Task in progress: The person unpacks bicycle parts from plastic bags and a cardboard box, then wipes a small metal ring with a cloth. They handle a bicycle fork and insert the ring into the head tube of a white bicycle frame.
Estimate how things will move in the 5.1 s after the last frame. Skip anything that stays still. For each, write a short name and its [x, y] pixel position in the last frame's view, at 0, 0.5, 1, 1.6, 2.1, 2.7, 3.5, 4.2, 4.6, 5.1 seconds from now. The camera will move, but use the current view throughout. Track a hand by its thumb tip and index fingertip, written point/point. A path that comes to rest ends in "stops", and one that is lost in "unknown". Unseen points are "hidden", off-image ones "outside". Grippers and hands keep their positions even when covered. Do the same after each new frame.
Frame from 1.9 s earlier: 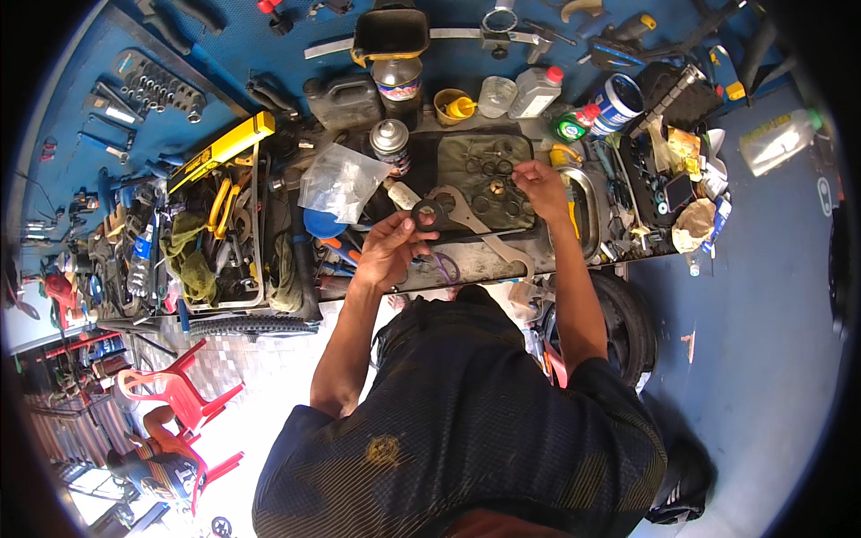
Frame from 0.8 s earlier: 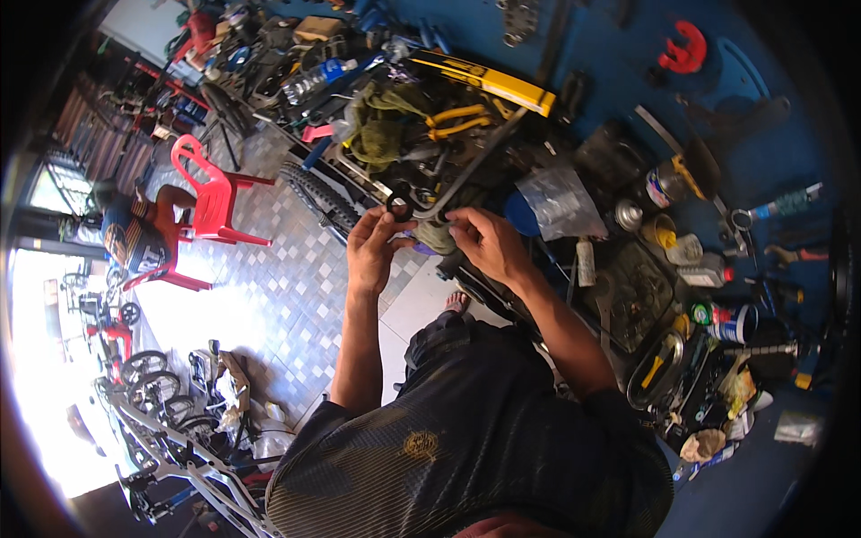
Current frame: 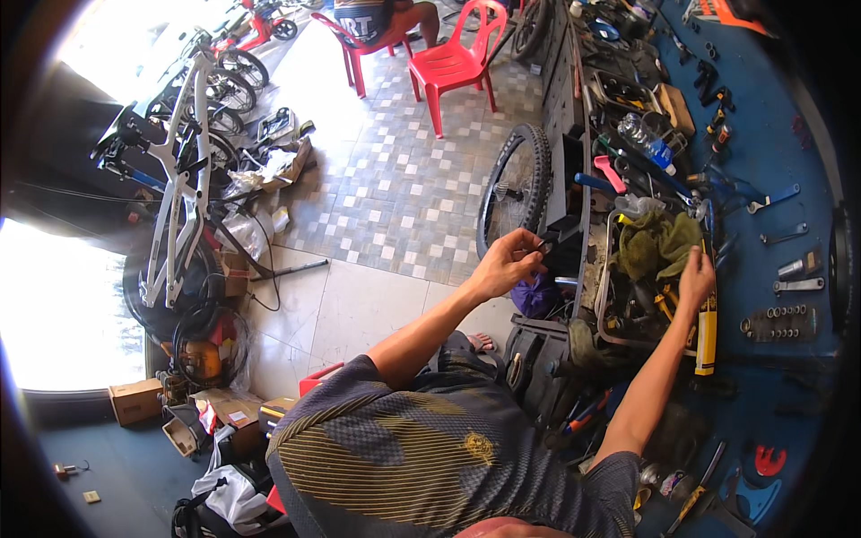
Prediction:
small dark metal ring: [541, 246] [609, 272] hidden hidden [643, 494] [645, 482] [647, 469] [652, 469] [634, 474] [639, 481]
olive green cloth: [659, 246] [698, 346] [641, 385] [643, 459] [607, 499] [641, 501] [646, 492] [625, 480] [610, 491] [621, 502]
left hand: [540, 254]/[540, 248] [595, 275]/[599, 267] [634, 363]/[652, 369] [648, 430]/[659, 445] [648, 475]/[662, 485] [628, 478]/[637, 478] [638, 469]/[646, 470] [651, 465]/[648, 463] [647, 473]/[636, 469] [637, 478]/[637, 480]
right hand: [693, 245]/[696, 252] [722, 366]/[731, 340] [654, 379]/[654, 361] [661, 465]/[667, 420] [614, 486]/[630, 488] [637, 490]/[651, 490] [644, 480]/[654, 476] [630, 488]/[649, 487] [621, 491]/[629, 490] [625, 493]/[634, 492]

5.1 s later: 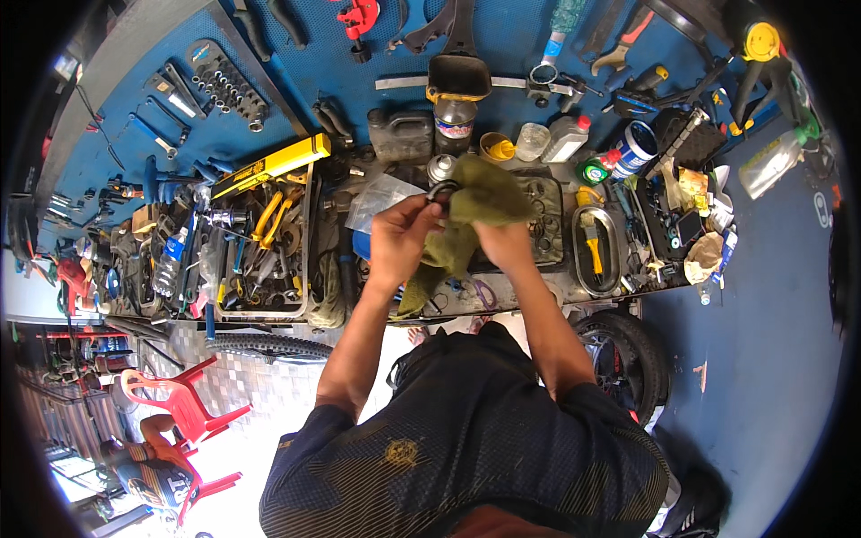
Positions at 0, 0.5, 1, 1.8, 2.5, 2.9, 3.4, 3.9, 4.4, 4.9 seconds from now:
small dark metal ring: [443, 198] [432, 199] [432, 192] [420, 197] [428, 196] hidden hidden hidden hidden hidden
olive green cloth: [474, 213] [454, 232] [449, 240] [433, 245] [480, 226] [450, 255] [443, 281] [468, 280] [449, 288] [465, 274]
left hand: [436, 207]/[443, 200] [425, 211]/[432, 200] [428, 206]/[433, 178] [420, 218]/[420, 179] [420, 201]/[421, 186] [422, 243]/[423, 233] [427, 287]/[435, 279] [444, 272]/[444, 266] [430, 294]/[434, 284] [432, 269]/[428, 275]
right hand: [463, 210]/[465, 191] [471, 189]/[459, 184] [454, 229]/[457, 207] [455, 235]/[434, 195] [499, 211]/[493, 195] [450, 263]/[450, 239] [451, 310]/[452, 281] [446, 289]/[452, 267] [461, 297]/[462, 275] [460, 274]/[460, 256]

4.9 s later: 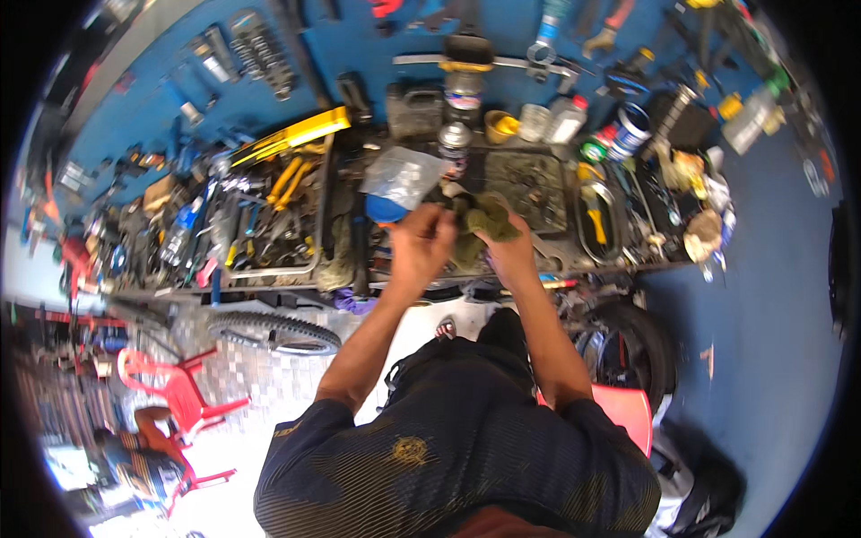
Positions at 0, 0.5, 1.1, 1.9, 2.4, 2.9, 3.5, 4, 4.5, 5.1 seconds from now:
small dark metal ring: hidden hidden hidden hidden hidden [394, 236] hidden hidden hidden [371, 256]
olive green cloth: [478, 226] [446, 233] [437, 231] [415, 248] [429, 238] [443, 213] [403, 247] [408, 229] [406, 248] [401, 227]
left hand: [447, 215]/[443, 222] [429, 224]/[420, 226] [413, 217]/[406, 221] [401, 224]/[393, 228] [405, 224]/[400, 229] [378, 229]/[392, 248] [378, 251]/[370, 241] [364, 224]/[369, 220] [368, 227]/[373, 226] [351, 246]/[370, 250]
right hand: [473, 225]/[473, 209] [440, 229]/[442, 216] [426, 227]/[427, 214] [414, 227]/[408, 205] [423, 224]/[405, 199] [440, 180]/[430, 170] [382, 235]/[379, 222] [392, 214]/[379, 200] [387, 236]/[377, 223] [385, 186]/[367, 169]

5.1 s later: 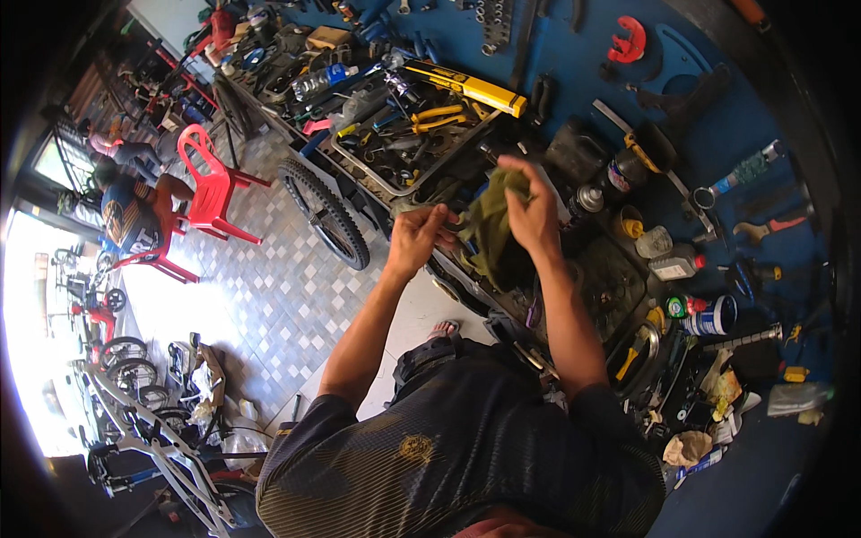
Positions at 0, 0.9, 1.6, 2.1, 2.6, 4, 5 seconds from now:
olive green cloth: [492, 226] [484, 206] stops
small metal ring: hidden hidden [594, 295] [595, 299] [609, 278] [608, 318] [387, 491]
left hand: [443, 206]/[454, 221] [528, 290]/[524, 289] [499, 255]/[489, 257] [501, 254]/[492, 256] [496, 250]/[488, 252] [443, 179]/[430, 192] [459, 492]/[468, 488]
right hand: [507, 186]/[504, 162] [572, 299]/[573, 297] [592, 294]/[598, 288] [590, 303]/[592, 301] [614, 291]/[610, 286] [608, 324]/[611, 319] [388, 489]/[392, 491]

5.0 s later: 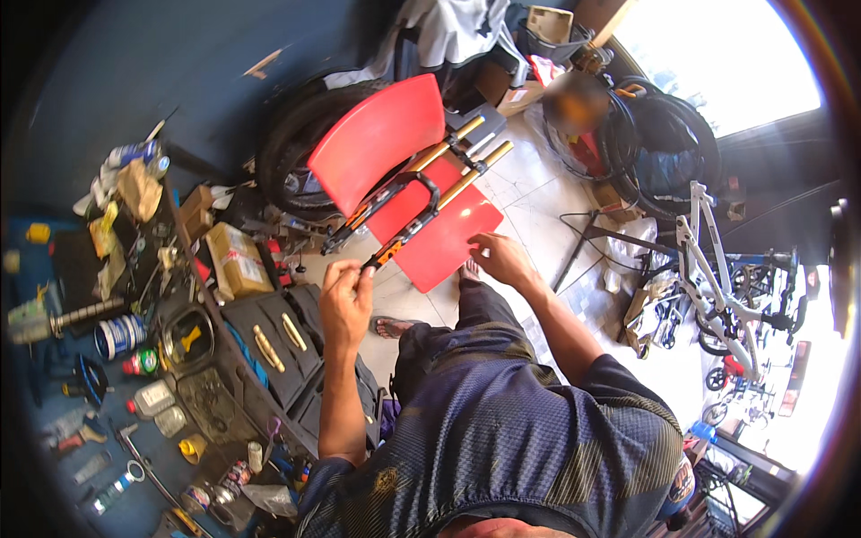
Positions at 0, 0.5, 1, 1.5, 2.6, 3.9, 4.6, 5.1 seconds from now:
small metal ring: [475, 249] [469, 212] [465, 187] [462, 169] [462, 169] hidden hidden hidden
gold and black bicycle fork: [424, 199] [424, 199] [424, 199] [424, 199] [424, 199] [424, 199] [427, 197] [450, 221]
left hand: [372, 276]/[361, 274] [469, 214]/[456, 195] [473, 200]/[457, 190] [472, 200]/[457, 191] [470, 199]/[458, 189] [454, 240]/[427, 231] [429, 187]/[426, 202] [454, 211]/[448, 228]
right hand: [472, 254]/[470, 244] [485, 178]/[478, 163] [470, 177]/[457, 169] [470, 174]/[463, 169] [466, 172]/[457, 167] [499, 202]/[491, 200] [536, 227]/[544, 232] [545, 235]/[545, 236]

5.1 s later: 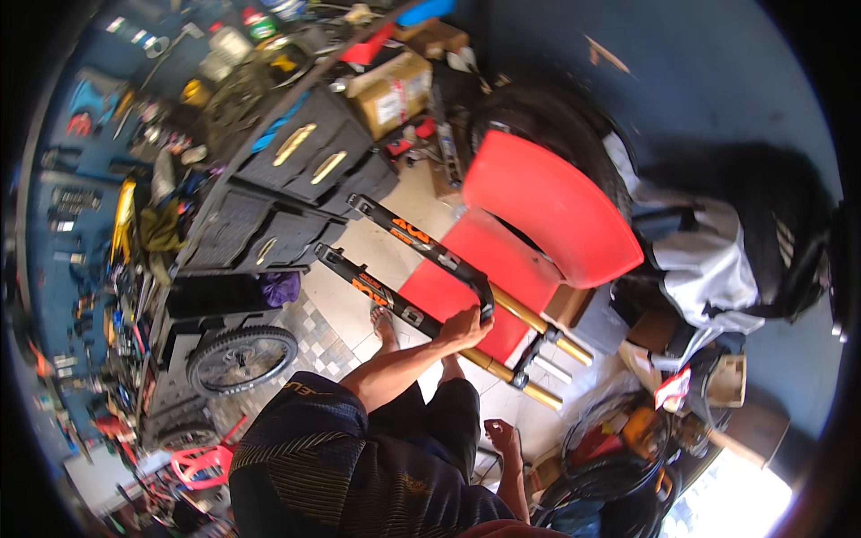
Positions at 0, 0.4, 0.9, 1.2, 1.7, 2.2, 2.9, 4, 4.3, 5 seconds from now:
olive green cloth: [159, 229] [159, 229] [159, 229] [159, 229] [155, 205] [121, 296] [177, 431] [149, 402] [98, 375] [171, 378]
gold and black bicycle fork: [482, 316] [379, 333] [249, 377] [245, 403] [239, 410] [235, 416] [233, 424] [209, 408] [212, 406] [201, 405]
left hand: [492, 320]/[473, 315] [385, 329]/[380, 338] [249, 391]/[256, 396] [252, 422]/[260, 426] [252, 424]/[258, 428] [245, 430]/[252, 433] [249, 442]/[254, 445] [233, 424]/[239, 426] [235, 424]/[239, 428] [220, 424]/[231, 427]
right hand: [486, 422]/[486, 422] [497, 373]/[503, 364] [273, 264]/[252, 249] [177, 249]/[171, 228] [134, 184]/[146, 173] [113, 272]/[112, 288] [164, 412]/[169, 422] [136, 390]/[137, 387] [80, 367]/[79, 360] [162, 370]/[166, 374]

